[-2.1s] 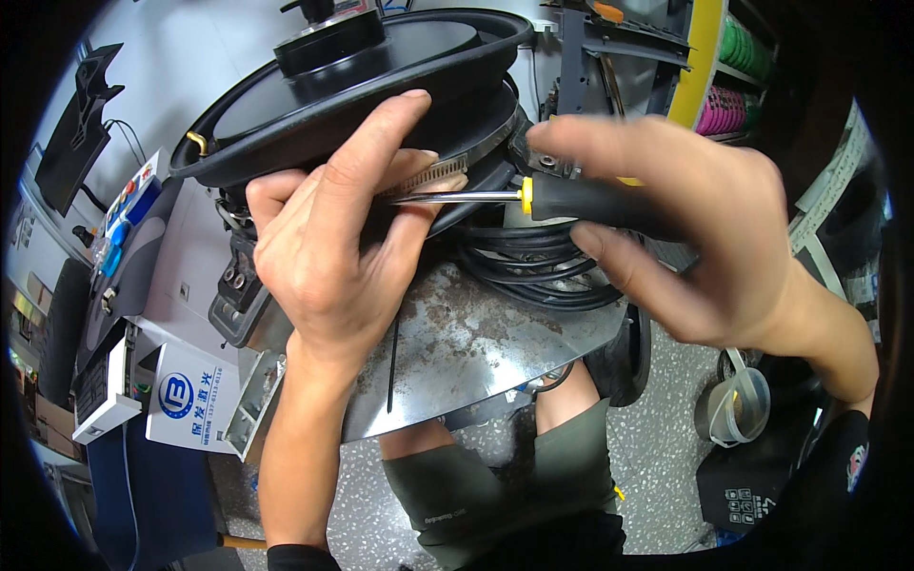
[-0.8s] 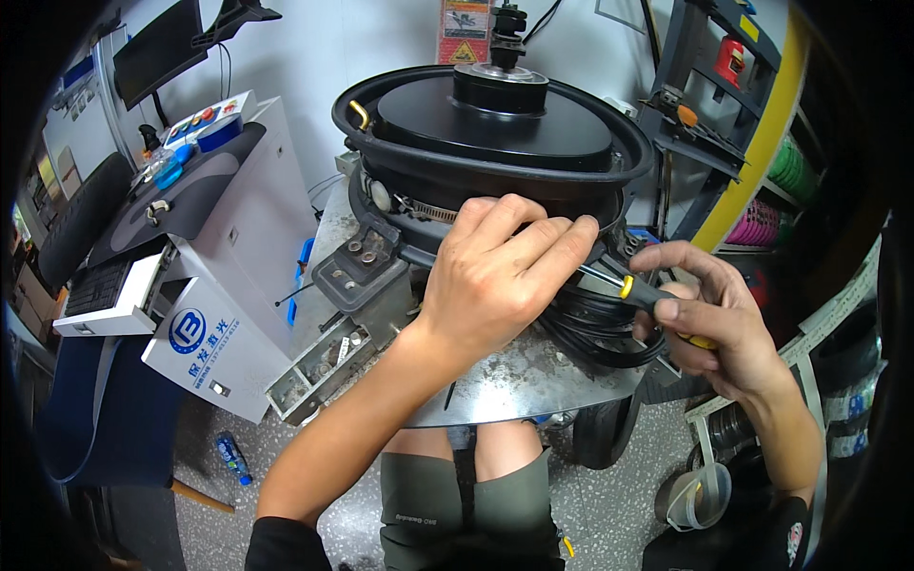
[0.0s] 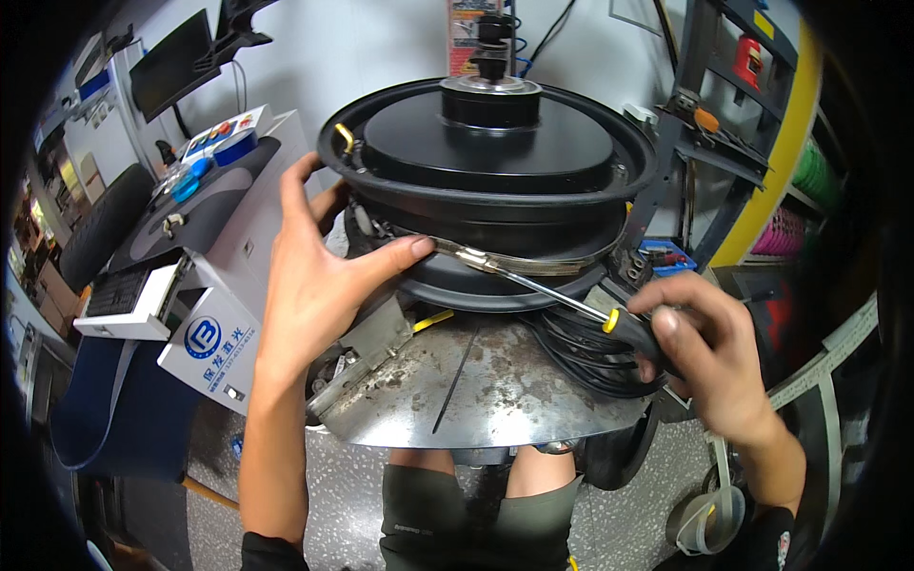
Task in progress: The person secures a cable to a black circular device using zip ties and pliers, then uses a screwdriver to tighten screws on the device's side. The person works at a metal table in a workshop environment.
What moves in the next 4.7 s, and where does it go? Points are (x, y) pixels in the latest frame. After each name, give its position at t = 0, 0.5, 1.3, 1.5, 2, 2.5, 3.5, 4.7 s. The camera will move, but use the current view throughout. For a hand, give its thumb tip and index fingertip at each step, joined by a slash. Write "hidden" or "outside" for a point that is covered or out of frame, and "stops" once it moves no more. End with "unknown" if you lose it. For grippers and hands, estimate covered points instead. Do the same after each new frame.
black and yellow screwdriver: (611, 320) (605, 324) (617, 329) (617, 314) (634, 318) (643, 319) (634, 326) (643, 324)
metal hose clamp band: (478, 260) (463, 262) (488, 256) (485, 258) (490, 259) (490, 262) (497, 262) (489, 262)
left hand: (425, 246)/(324, 158) (424, 248)/(334, 179) (440, 242)/(373, 197) (431, 244)/(366, 198) (381, 249)/(361, 198) (389, 251)/(365, 211) (410, 255)/(353, 195) (417, 258)/(358, 198)
right hand: (645, 327)/(631, 301) (646, 338)/(619, 318) (636, 359)/(633, 297) (647, 346)/(641, 286) (655, 379)/(671, 308) (722, 379)/(721, 327) (717, 341)/(690, 337) (663, 361)/(675, 325)

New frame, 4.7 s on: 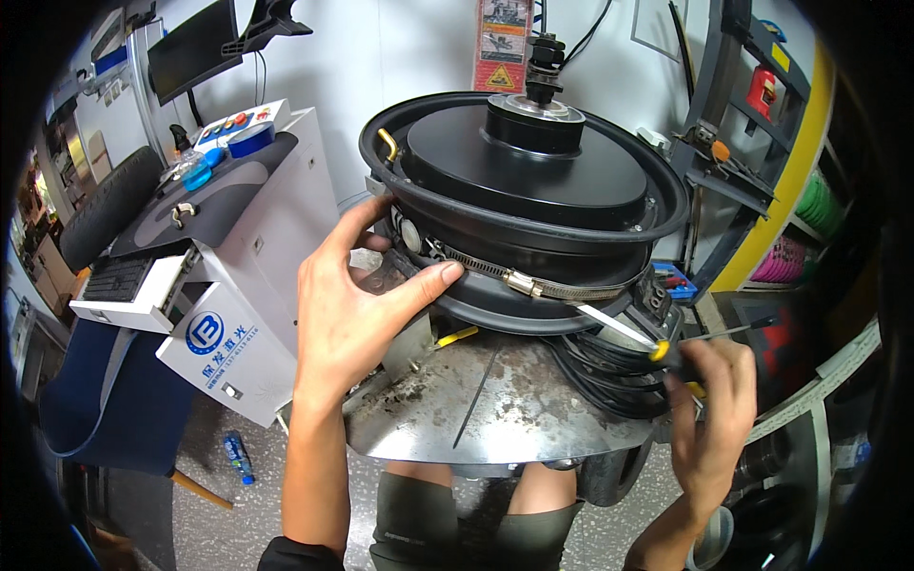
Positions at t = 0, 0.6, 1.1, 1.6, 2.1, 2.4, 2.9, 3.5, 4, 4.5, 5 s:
black and yellow screwdriver: (658, 350) (542, 338) (547, 367) (568, 339) (590, 376) (691, 361) (659, 329) (648, 334) (653, 321) (666, 326) (663, 331)
metal hose clamp band: (521, 283) (533, 278) (535, 288) (525, 275) (546, 285) (549, 286) (546, 291) (541, 293) (540, 293) (557, 293) (556, 294)
left hand: (452, 274)/(391, 206) (476, 282)/(399, 212) (446, 274)/(390, 211) (462, 268)/(378, 188) (465, 268)/(386, 200) (440, 282)/(386, 200) (513, 305)/(517, 275) (512, 308)/(519, 281) (512, 305)/(521, 281) (526, 312)/(539, 287) (528, 317)/(539, 287)
right hand: (674, 385)/(690, 353) (539, 302)/(559, 272) (546, 301)/(562, 279) (553, 290)/(569, 274) (567, 321)/(591, 292) (669, 402)/(692, 350) (668, 352)/(686, 315) (668, 349)/(674, 324) (679, 334)/(675, 304) (692, 346)/(682, 322) (689, 366)/(698, 337)

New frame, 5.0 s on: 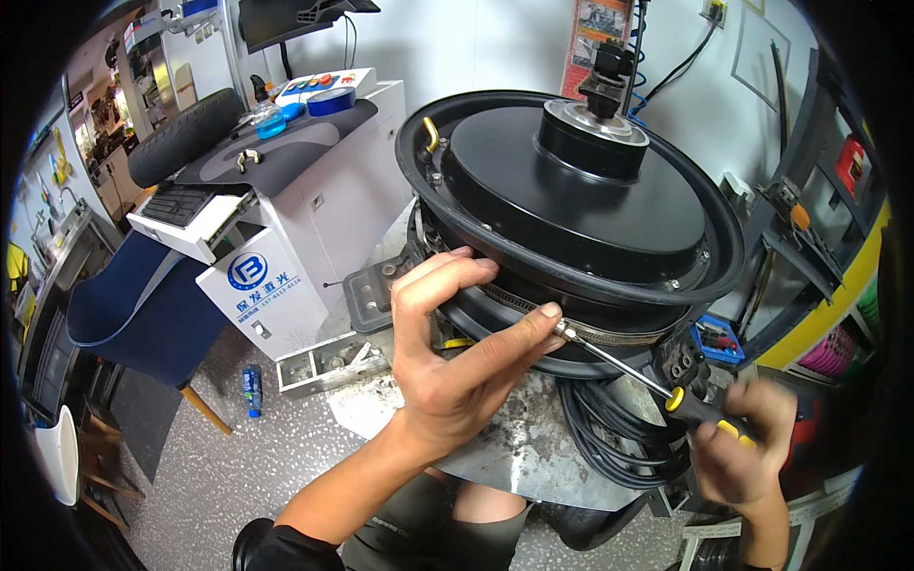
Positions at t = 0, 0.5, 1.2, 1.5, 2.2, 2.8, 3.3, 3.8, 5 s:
black and yellow screwdriver: (674, 400) (667, 399) (651, 394) (659, 400) (643, 404) (689, 394) (676, 380) (660, 385) (666, 379)
metal hose clamp band: (567, 328) (547, 329) (537, 323) (551, 326) (540, 324) (574, 316) (568, 310) (537, 303) (550, 309)
left hand: (536, 342)/(548, 317) (525, 346)/(530, 317) (514, 336)/(519, 309) (524, 338)/(530, 311) (510, 332)/(516, 306) (551, 330)/(551, 302) (535, 323)/(543, 295) (507, 306)/(511, 286) (521, 316)/(525, 293)
right hand: (689, 446)/(707, 420) (691, 453)/(727, 425) (727, 407)/(699, 399) (680, 466)/(697, 415) (660, 461)/(699, 406) (712, 429)/(724, 413) (733, 423)/(718, 382) (687, 471)/(722, 383) (746, 411)/(704, 405)

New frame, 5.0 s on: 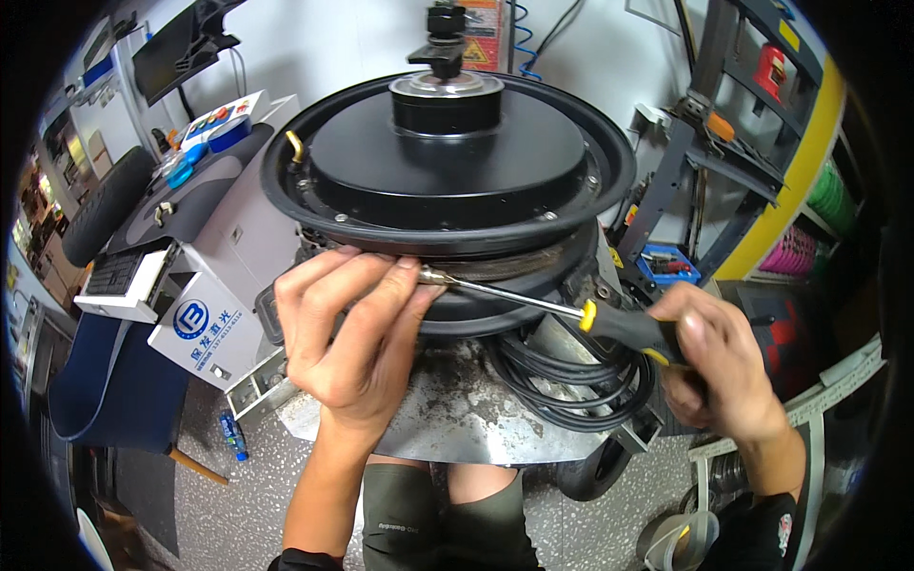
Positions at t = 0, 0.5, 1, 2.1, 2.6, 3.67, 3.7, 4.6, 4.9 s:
black and yellow screwdriver: (588, 315) (613, 308) (628, 329) (619, 310) (608, 316) (577, 329) (579, 329) (593, 312) (569, 301)
metal hose clamp band: (440, 274) (473, 267) (473, 270) (476, 271) (472, 272) (442, 279) (441, 279) (452, 277) (431, 276)
left hand: (422, 288)/(409, 265) (450, 288)/(434, 261) (456, 290)/(436, 267) (458, 290)/(438, 261) (455, 291)/(436, 265) (422, 291)/(405, 267) (423, 293)/(406, 269) (437, 295)/(417, 268) (420, 290)/(404, 264)
right hand: (685, 331)/(644, 333) (685, 291)/(640, 319) (656, 363)/(667, 314) (666, 354)/(650, 304) (667, 334)/(647, 280) (623, 356)/(623, 313) (625, 355)/(620, 320) (639, 361)/(648, 300) (644, 315)/(626, 285)

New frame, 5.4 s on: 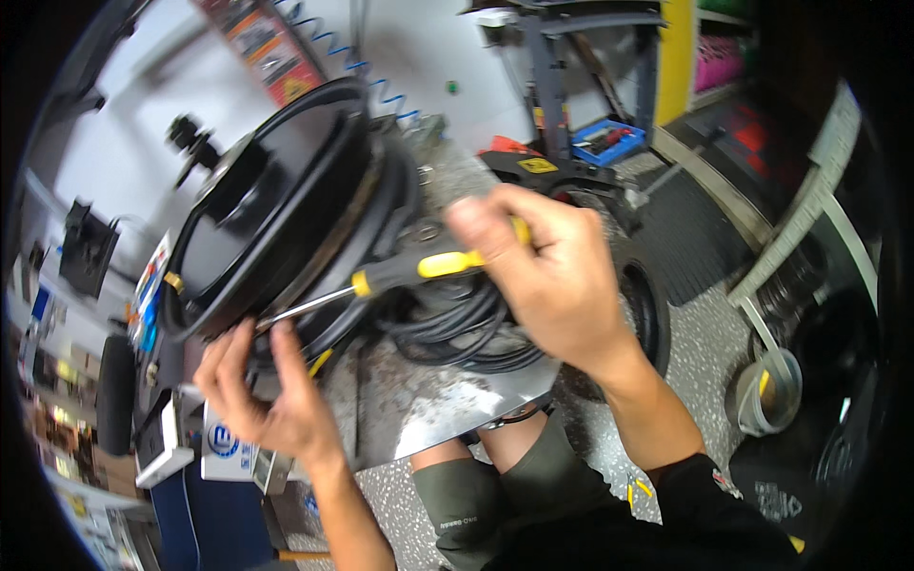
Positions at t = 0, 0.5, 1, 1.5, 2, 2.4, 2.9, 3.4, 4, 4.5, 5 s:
black and yellow screwdriver: (371, 281) (428, 250) (481, 216) (470, 217) (424, 238) (409, 263) (399, 264) (414, 240) (461, 197) (589, 174) (342, 323)
metal hose clamp band: (278, 310) (296, 301) (298, 300) (312, 288) (321, 294) (309, 307) (297, 313) (334, 281) (404, 214) (447, 198) (373, 260)
left hand: (272, 328)/(246, 320) (302, 314)/(267, 313) (280, 333)/(192, 320) (260, 334)/(220, 289) (267, 326)/(228, 299) (266, 329)/(224, 308) (264, 329)/(227, 309) (271, 324)/(226, 294) (262, 334)/(234, 273) (213, 316)/(227, 276) (228, 243)/(246, 216)
right hand: (445, 219)/(472, 235) (507, 187)/(507, 203) (542, 150)/(539, 193) (489, 215)/(528, 222) (474, 213)/(394, 235) (408, 265)/(401, 251) (393, 273)/(398, 249) (392, 226)/(424, 229) (443, 221)/(475, 189) (569, 213)/(619, 201) (303, 306)/(334, 315)

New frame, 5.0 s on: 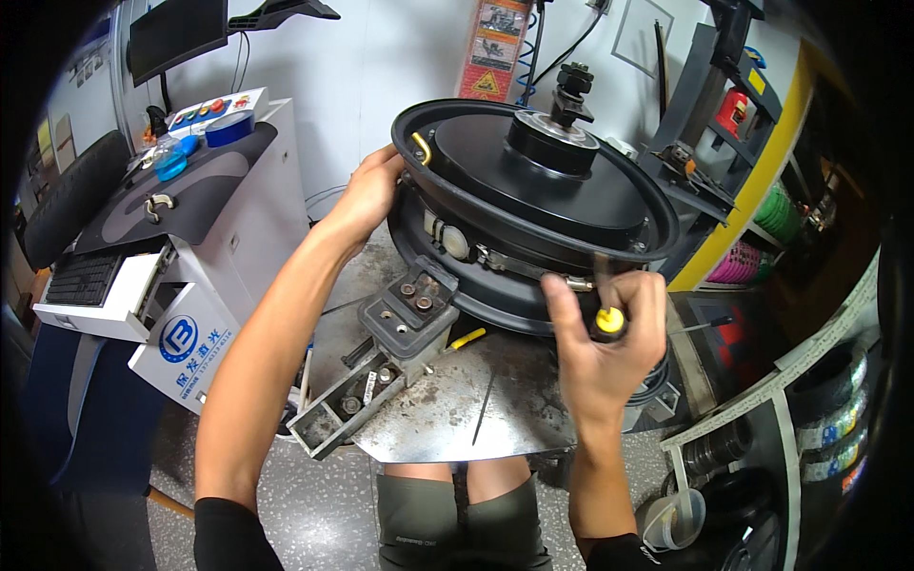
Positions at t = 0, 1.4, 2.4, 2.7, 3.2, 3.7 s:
black and yellow screwdriver: (610, 318) (634, 302) (658, 313) (534, 406) (554, 394) hidden
metal hose clamp band: (574, 283) (525, 283) (568, 277) (568, 277) hidden hidden
left hand: (404, 158)/(422, 150) (464, 278)/(391, 213) (454, 281)/(389, 208) (420, 361)/(360, 272) (457, 501)/(426, 462) unknown
right hand: (550, 284)/(605, 310) (634, 317)/(645, 284) (647, 323)/(661, 293) (547, 428)/(541, 387) (568, 407)/(568, 389) (313, 529)/(337, 508)

